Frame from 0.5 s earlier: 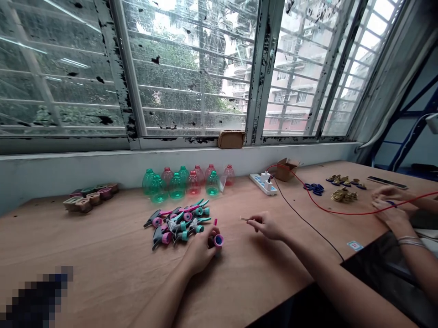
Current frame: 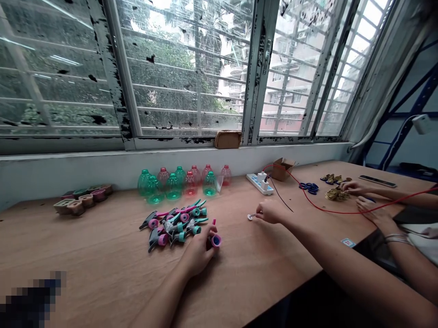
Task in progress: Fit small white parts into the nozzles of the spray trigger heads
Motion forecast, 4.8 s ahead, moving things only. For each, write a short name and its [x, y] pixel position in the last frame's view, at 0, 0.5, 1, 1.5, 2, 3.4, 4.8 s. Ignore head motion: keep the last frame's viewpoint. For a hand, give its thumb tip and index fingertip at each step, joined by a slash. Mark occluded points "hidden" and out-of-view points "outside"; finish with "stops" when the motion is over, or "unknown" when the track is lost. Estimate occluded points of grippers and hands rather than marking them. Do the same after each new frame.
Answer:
pink and grey spray trigger head: [214, 240] [216, 240] [218, 240] [224, 222] [224, 211] stops
teal and grey spray trigger head: [194, 230] [194, 230] [194, 230] [196, 230] [198, 230] [218, 242] [217, 245]
thin metal pick tool: [255, 215] [251, 208] [230, 240] hidden hidden hidden [230, 246]
left hand: [214, 248]/[218, 235] [214, 249]/[219, 241] [216, 251]/[219, 218] [203, 237]/[211, 222] [194, 231]/[207, 225] [221, 253]/[228, 243] [224, 254]/[228, 245]
right hand: [256, 216]/[259, 217] [250, 212]/[254, 216] [225, 247]/[218, 236] [231, 228]/[230, 224] [232, 218]/[229, 219] [235, 240]/[237, 244] [232, 246]/[234, 257]

